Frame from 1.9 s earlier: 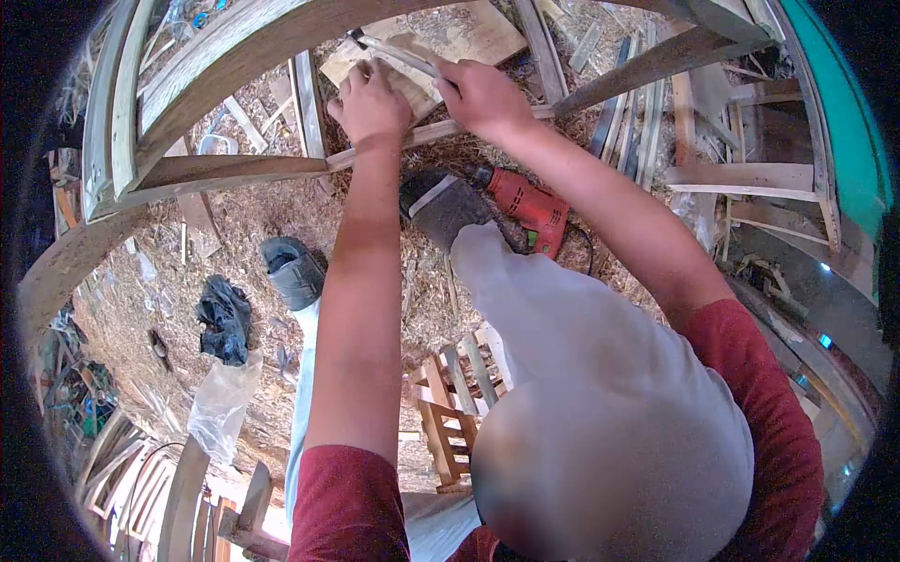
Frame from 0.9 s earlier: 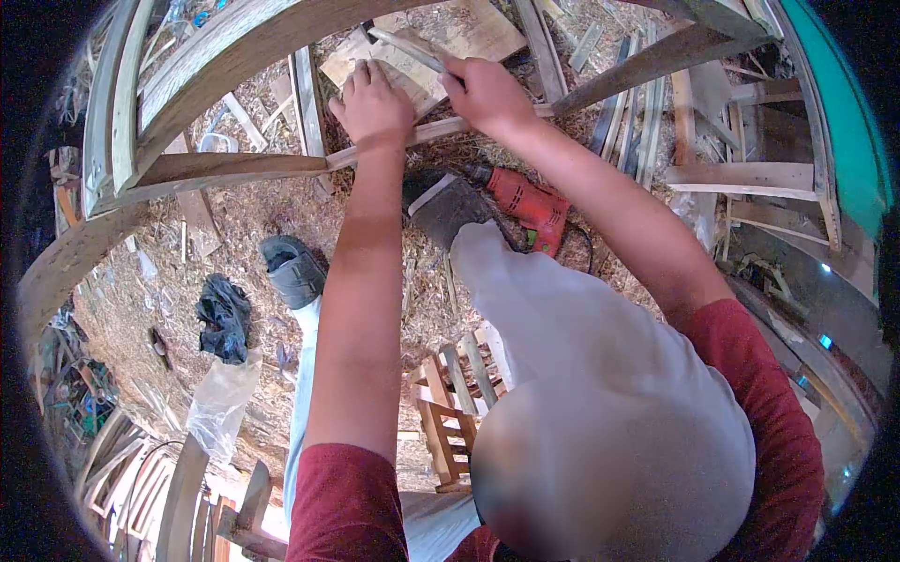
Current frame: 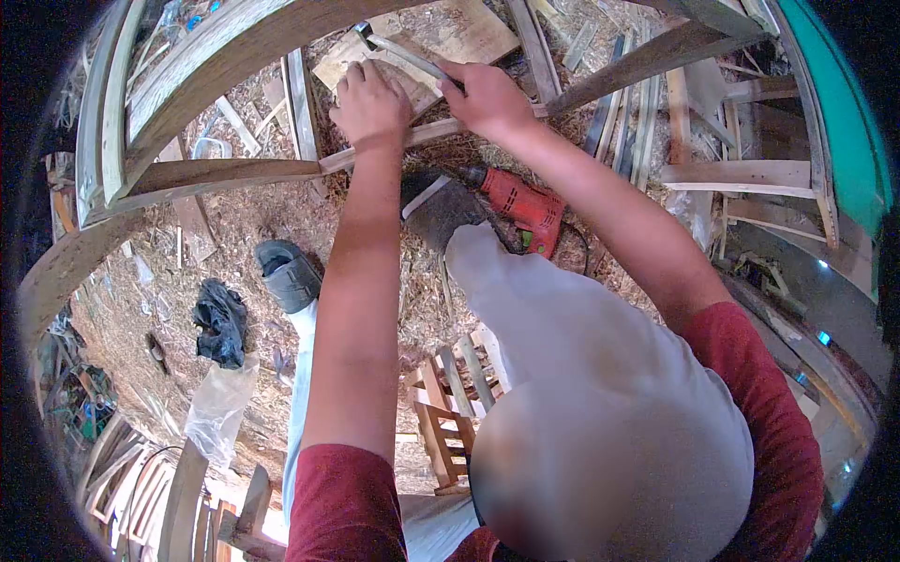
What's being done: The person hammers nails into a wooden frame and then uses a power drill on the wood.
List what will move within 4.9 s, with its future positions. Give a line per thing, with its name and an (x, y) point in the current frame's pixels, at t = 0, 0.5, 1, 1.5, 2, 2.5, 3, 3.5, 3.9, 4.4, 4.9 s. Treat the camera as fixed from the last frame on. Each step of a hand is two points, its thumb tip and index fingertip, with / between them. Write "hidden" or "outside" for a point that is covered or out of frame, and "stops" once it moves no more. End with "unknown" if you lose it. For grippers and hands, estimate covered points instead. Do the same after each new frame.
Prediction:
wooden-handled hammer: (405, 53) (399, 55) (401, 53) (401, 53) (401, 58) (402, 55) (412, 49) (399, 2) (404, 16) (387, 11) (661, 206)
left hand: (393, 81)/(367, 67) (395, 79)/(369, 67) (395, 79)/(372, 68) (395, 77)/(369, 65) (394, 76)/(371, 70) (393, 81)/(373, 72) (391, 82)/(370, 70) (380, 59)/(357, 46) (364, 52)/(364, 46) (380, 194)/(381, 186) unknown
right hand: (443, 83)/(439, 62) (438, 84)/(436, 67) (437, 80)/(438, 66) (438, 80)/(435, 64) (429, 80)/(428, 63) (434, 79)/(434, 67) (437, 71)/(438, 62) (452, 69)/(458, 58) (422, 46)/(435, 38) (425, 47)/(435, 34) (702, 303)/(692, 248)

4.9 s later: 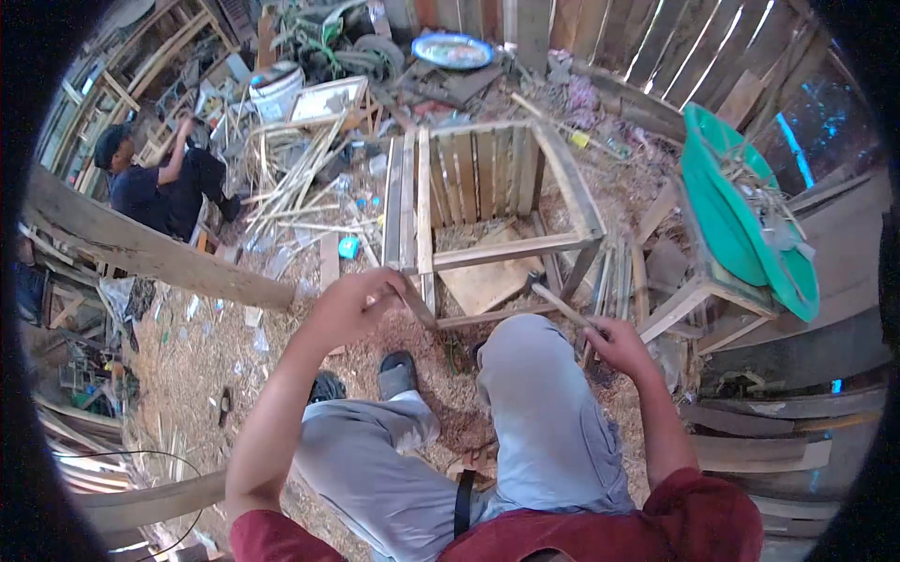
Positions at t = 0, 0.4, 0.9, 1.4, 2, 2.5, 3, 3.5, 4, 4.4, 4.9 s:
wooden-handled hammer: (562, 306) (601, 255) (535, 172) (568, 166) (578, 169) (573, 143) (547, 105) (552, 129) (573, 201) (593, 173) (562, 98)
slatted wooden frame: (485, 218) (485, 218) (485, 218) (485, 218) (485, 225) (487, 212) (485, 194) (497, 203) (502, 204) (497, 201) (498, 174)
left hand: (393, 299)/(401, 286) (351, 207)/(363, 196) (349, 220)/(360, 222) (364, 222)/(366, 238) (386, 213)/(377, 228) (385, 199)/(380, 213) (427, 217)/(426, 229) (454, 211)/(449, 219) (425, 153)/(429, 169) (428, 165)/(423, 183) (463, 212)/(469, 220)
right hand: (586, 334)/(586, 323) (634, 307)/(646, 311) (540, 202)/(551, 207) (566, 195)/(581, 196) (560, 211)/(581, 197) (565, 186)/(577, 171) (560, 137)/(561, 115) (535, 157)/(550, 162) (551, 197)/(554, 197) (576, 177)/(573, 171) (567, 131)/(558, 118)

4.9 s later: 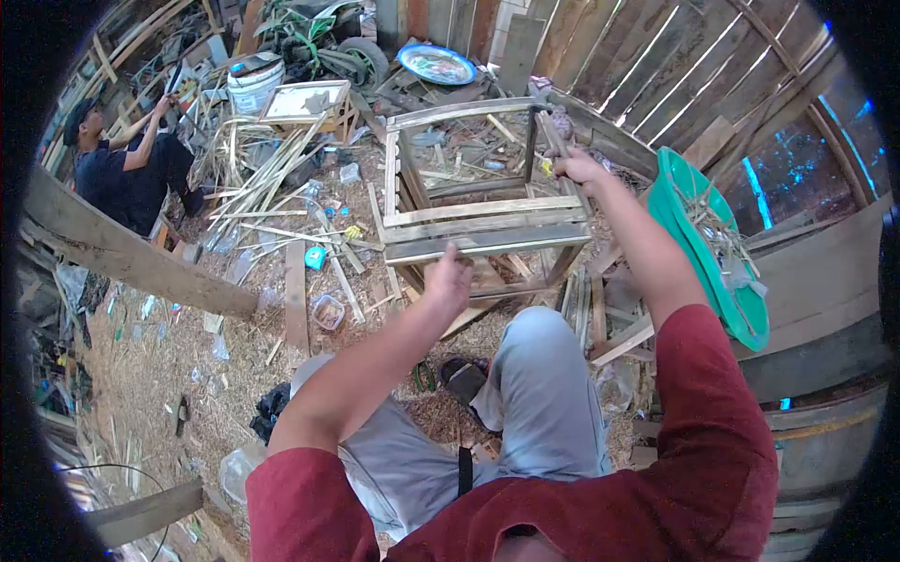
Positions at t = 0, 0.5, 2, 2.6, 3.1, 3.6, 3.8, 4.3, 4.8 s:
wooden-handled hammer: (554, 138) (549, 146) (530, 268) (529, 260) (540, 177) (548, 182) (543, 180) (511, 172) (563, 234)
slatted wooden frame: (482, 204) (480, 202) (513, 236) (489, 221) (443, 197) (462, 187) (461, 202) (439, 225) (452, 225)
left hand: (453, 242)/(454, 248) (392, 230)/(391, 236) (468, 182)/(428, 205) (452, 200)/(401, 210) (440, 220)/(398, 250) (450, 240)/(433, 205) (464, 253)/(450, 221) (465, 268)/(439, 242) (495, 241)/(459, 234)
right hand: (554, 170)/(546, 156) (555, 174)/(548, 161) (549, 247)/(561, 257) (547, 218)/(564, 229) (519, 186)/(531, 183) (529, 187)/(545, 184) (526, 191)/(539, 183) (495, 187)/(509, 177) (547, 253)/(559, 246)

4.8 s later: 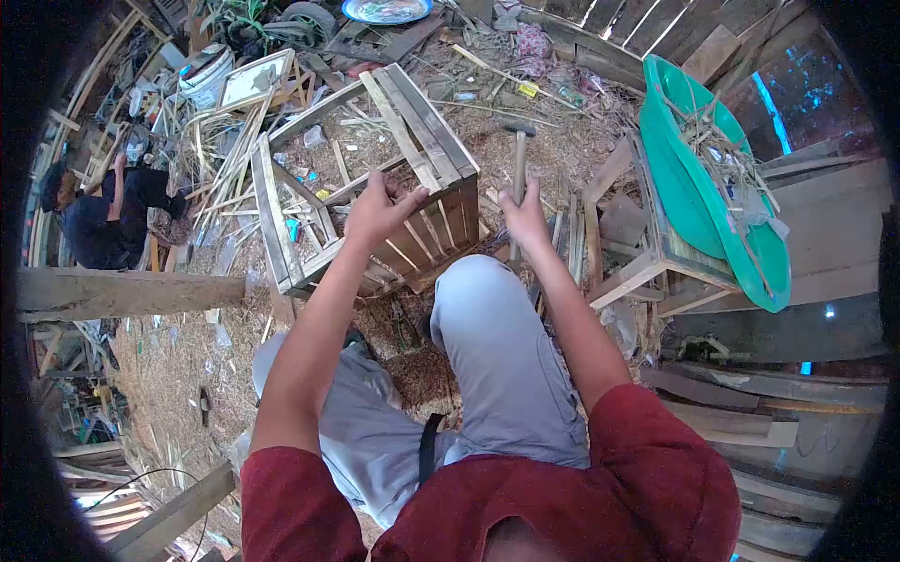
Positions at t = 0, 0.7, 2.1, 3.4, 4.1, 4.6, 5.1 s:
wooden-handled hammer: (520, 169) (524, 265) (524, 265) hidden hidden hidden hidden
slatted wooden frame: (367, 185) (394, 198) (373, 206) (352, 203) (347, 219) (356, 224) (360, 225)
red corded power drill: (487, 326) (487, 326) (500, 321) (504, 177) (491, 245) (516, 286) (523, 290)
left hand: (423, 193)/(386, 191) (426, 192)/(391, 193) (425, 198)/(384, 202) (393, 190)/(381, 200) (409, 233)/(403, 240) (423, 248)/(418, 251) (430, 250)/(423, 258)
right hand: (501, 193)/(518, 182) (516, 256)/(521, 245) (500, 335)/(502, 317) (496, 194)/(509, 133) (481, 272)/(496, 198) (504, 321)/(529, 249) (523, 318)/(542, 249)

